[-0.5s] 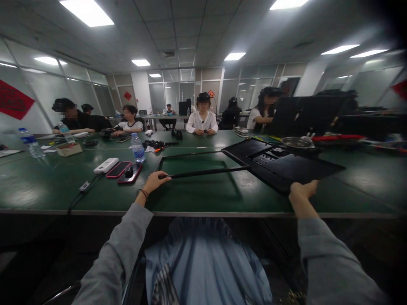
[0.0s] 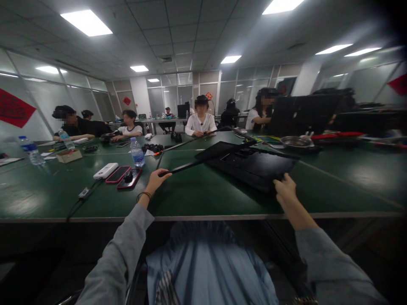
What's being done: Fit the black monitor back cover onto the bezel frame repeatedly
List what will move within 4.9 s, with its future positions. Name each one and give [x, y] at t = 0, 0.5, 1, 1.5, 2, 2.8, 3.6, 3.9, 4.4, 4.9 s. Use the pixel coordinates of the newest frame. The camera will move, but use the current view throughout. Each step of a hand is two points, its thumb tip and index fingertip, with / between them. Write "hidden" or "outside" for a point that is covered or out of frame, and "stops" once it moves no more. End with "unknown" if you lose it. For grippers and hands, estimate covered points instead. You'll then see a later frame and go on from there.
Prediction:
black monitor bezel frame: [207, 151] [201, 157] [199, 164] stops
black monitor back cover: [236, 166] [200, 168] stops
left hand: [171, 174]/[168, 173] [171, 177]/[168, 174] [173, 181]/[170, 178] [161, 174]/[160, 170] [160, 173]/[159, 171] [160, 174]/[157, 172] [160, 174]/[157, 174] [161, 173]/[157, 176] [160, 172]/[156, 175] [191, 175]/[186, 166]

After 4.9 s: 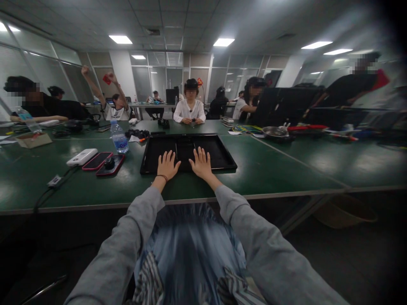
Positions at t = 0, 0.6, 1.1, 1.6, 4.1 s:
black monitor bezel frame: [187, 153] [187, 153] [187, 153] [187, 153] [228, 125]
left hand: [178, 161]/[173, 152] [180, 164]/[175, 156] [181, 164]/[175, 157] [162, 158]/[160, 154] [154, 147]/[151, 148]
right hand: [192, 159]/[197, 149] [188, 162]/[193, 156] [189, 162]/[193, 156] [203, 159]/[203, 151] [243, 144]/[258, 135]

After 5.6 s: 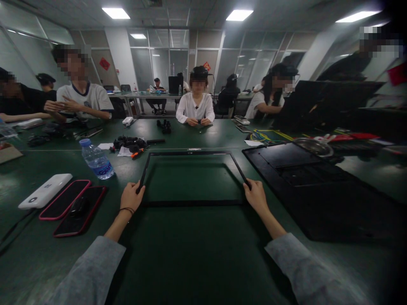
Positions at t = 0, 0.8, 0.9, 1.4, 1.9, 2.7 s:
black monitor bezel frame: [192, 176] [193, 181] [193, 181] [193, 180] [193, 181] [195, 165]
left hand: [143, 186]/[142, 182] [143, 187]/[142, 182] [143, 186]/[142, 182] [143, 187]/[143, 182] [143, 187]/[142, 183] [140, 181]/[137, 173]
right hand: [245, 184]/[245, 180] [244, 186]/[245, 181] [244, 185]/[245, 181] [245, 185]/[243, 181] [244, 185]/[243, 182] [252, 179]/[253, 172]

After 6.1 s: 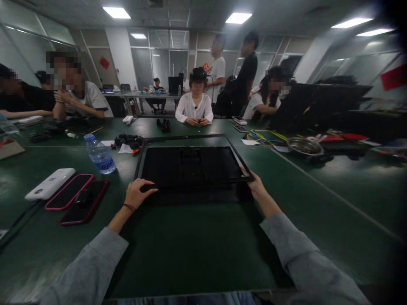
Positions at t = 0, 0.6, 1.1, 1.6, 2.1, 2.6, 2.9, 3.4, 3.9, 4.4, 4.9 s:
black monitor bezel frame: [191, 161] [195, 168] [193, 172] stops
left hand: [157, 188]/[153, 186] [162, 198]/[158, 193] [155, 187]/[153, 183] [145, 182]/[143, 178] [143, 183]/[142, 179] [142, 182]/[140, 178] [143, 182]/[141, 178] [143, 182]/[141, 179] [143, 182]/[140, 179] [143, 181]/[139, 180] [144, 179]/[138, 171]

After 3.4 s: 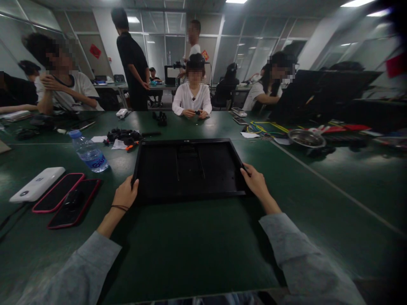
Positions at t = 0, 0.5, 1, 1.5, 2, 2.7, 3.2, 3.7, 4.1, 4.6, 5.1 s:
left hand: [137, 180]/[135, 176] [137, 180]/[134, 177] [137, 180]/[133, 178] [137, 177]/[131, 168] [175, 180]/[175, 168] [176, 182]/[176, 169] [176, 182]/[177, 171] stops
right hand: [242, 170]/[243, 164] [242, 172]/[242, 165] [241, 171]/[241, 164] [244, 169]/[244, 161] [204, 176]/[209, 159] [197, 179]/[199, 167] stops

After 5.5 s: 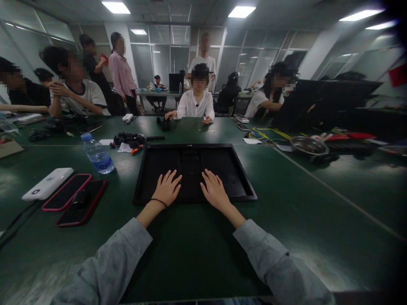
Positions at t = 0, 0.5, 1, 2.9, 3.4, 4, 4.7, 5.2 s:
black monitor bezel frame: [192, 172] [192, 172] [191, 173] hidden [297, 149] [194, 170] [190, 179] [192, 178]
black monitor back cover: [192, 173] [192, 173] [191, 174] hidden [316, 185] stops
left hand: [179, 185]/[182, 176] [161, 178]/[162, 169] [143, 174]/[143, 174] [141, 174]/[143, 171] [141, 174]/[143, 172] [140, 171]/[141, 168] [227, 216]/[234, 212] unknown
right hand: [202, 183]/[202, 174] [227, 175]/[224, 168] [239, 180]/[241, 171] unknown

